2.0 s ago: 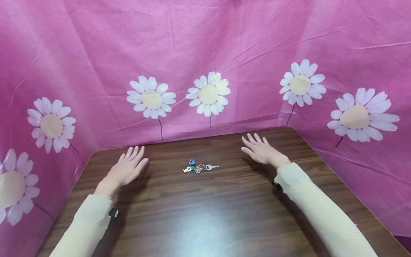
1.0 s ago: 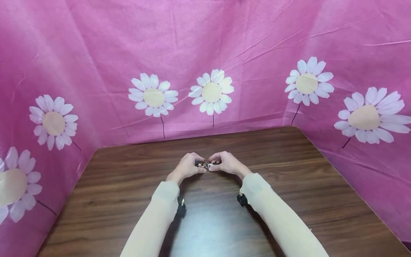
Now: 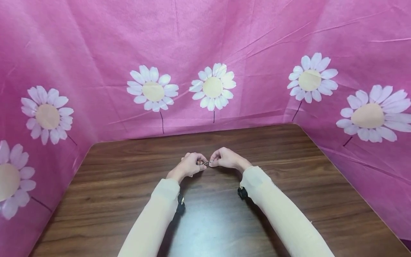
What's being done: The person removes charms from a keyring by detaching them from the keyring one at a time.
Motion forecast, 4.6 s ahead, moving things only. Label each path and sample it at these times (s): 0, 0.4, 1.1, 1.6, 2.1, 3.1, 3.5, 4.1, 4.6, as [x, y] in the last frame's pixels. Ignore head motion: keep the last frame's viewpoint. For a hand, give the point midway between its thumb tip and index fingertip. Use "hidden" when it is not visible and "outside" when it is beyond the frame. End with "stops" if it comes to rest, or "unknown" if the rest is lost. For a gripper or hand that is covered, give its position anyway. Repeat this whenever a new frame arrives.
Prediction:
keyring with key and blue and orange charms: [206, 163] [207, 164] [209, 175] [211, 176] [208, 173] [212, 177] [213, 179] stops
green and white charm: hidden [199, 177] [204, 188] [209, 200] [204, 191] [211, 190] [207, 185] [206, 197] [208, 196]
left hand: [210, 166] [210, 169] [212, 181] [219, 184] [215, 184] [213, 181] [212, 175] [210, 184] [211, 187]
right hand: [215, 166] [216, 166] [218, 176] [214, 173] [220, 173] [222, 181] stops

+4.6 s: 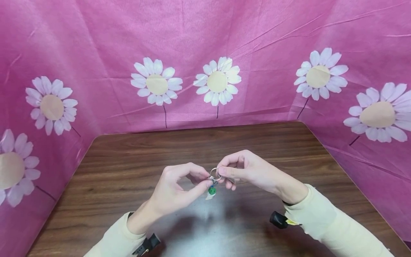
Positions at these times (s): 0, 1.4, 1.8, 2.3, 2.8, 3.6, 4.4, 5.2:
green and white charm: [211, 192] [207, 189] [206, 192] [204, 195] [192, 200] hidden [196, 192] [195, 187]
left hand: [213, 183] [211, 178] [213, 183] [207, 190] [216, 190] [213, 183] [215, 182] [214, 179]

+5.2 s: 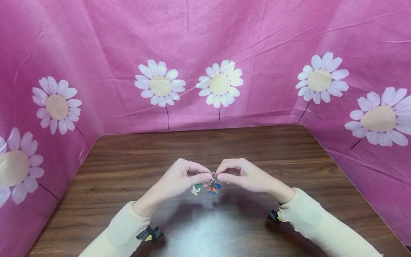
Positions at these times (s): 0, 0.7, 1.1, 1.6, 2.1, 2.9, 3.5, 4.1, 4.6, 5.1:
keyring with key and blue and orange charms: [215, 181] [214, 184] [213, 178] [213, 179] [212, 179] [210, 180] [212, 179] [215, 178] [212, 171] [214, 170]
left hand: [216, 179] [217, 181] [216, 174] [215, 180] [215, 182] [212, 180] [214, 180] [215, 181] [213, 170] [214, 172]
right hand: [221, 182] [221, 182] [219, 180] [220, 178] [218, 175] [216, 180] [219, 175] [219, 173] [219, 172] [220, 167]

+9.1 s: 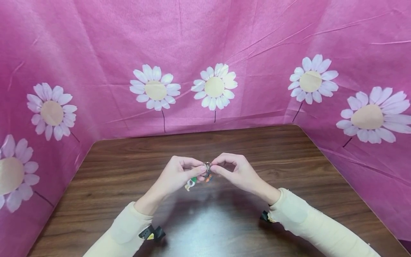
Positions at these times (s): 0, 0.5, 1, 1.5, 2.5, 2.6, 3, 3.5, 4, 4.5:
keyring with key and blue and orange charms: [208, 170] [211, 170] [212, 176] [210, 172] [212, 176] [213, 178] [213, 180] [211, 176] stops
left hand: [211, 171] [215, 176] [213, 180] [212, 173] [213, 177] [214, 178] [214, 179] [212, 173] stops
right hand: [215, 169] [216, 168] [218, 169] [217, 171] [218, 174] [218, 175] [220, 179] [217, 171] stops

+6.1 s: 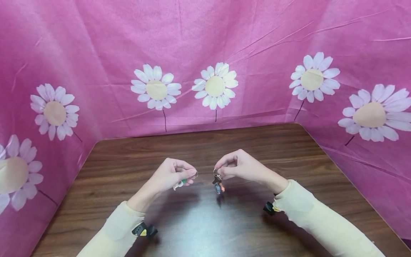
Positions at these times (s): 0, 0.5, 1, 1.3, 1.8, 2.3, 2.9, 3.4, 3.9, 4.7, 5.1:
keyring with key and blue and orange charms: [218, 179] [219, 177] [221, 175] [221, 174] [222, 175] [218, 175] [216, 168] [213, 171] [208, 174] [207, 178] [209, 179]
green and white charm: [181, 183] [165, 181] [151, 178] [146, 177] [144, 175] stops
left hand: [199, 175] [181, 173] [159, 167] [152, 167] [141, 169] [139, 169] [168, 160] [218, 179] [216, 183] [215, 190] [216, 184]
right hand: [221, 173] [225, 173] [226, 170] [225, 168] [226, 169] [222, 167] [221, 162] [217, 164] [213, 168] [212, 171] [212, 172]

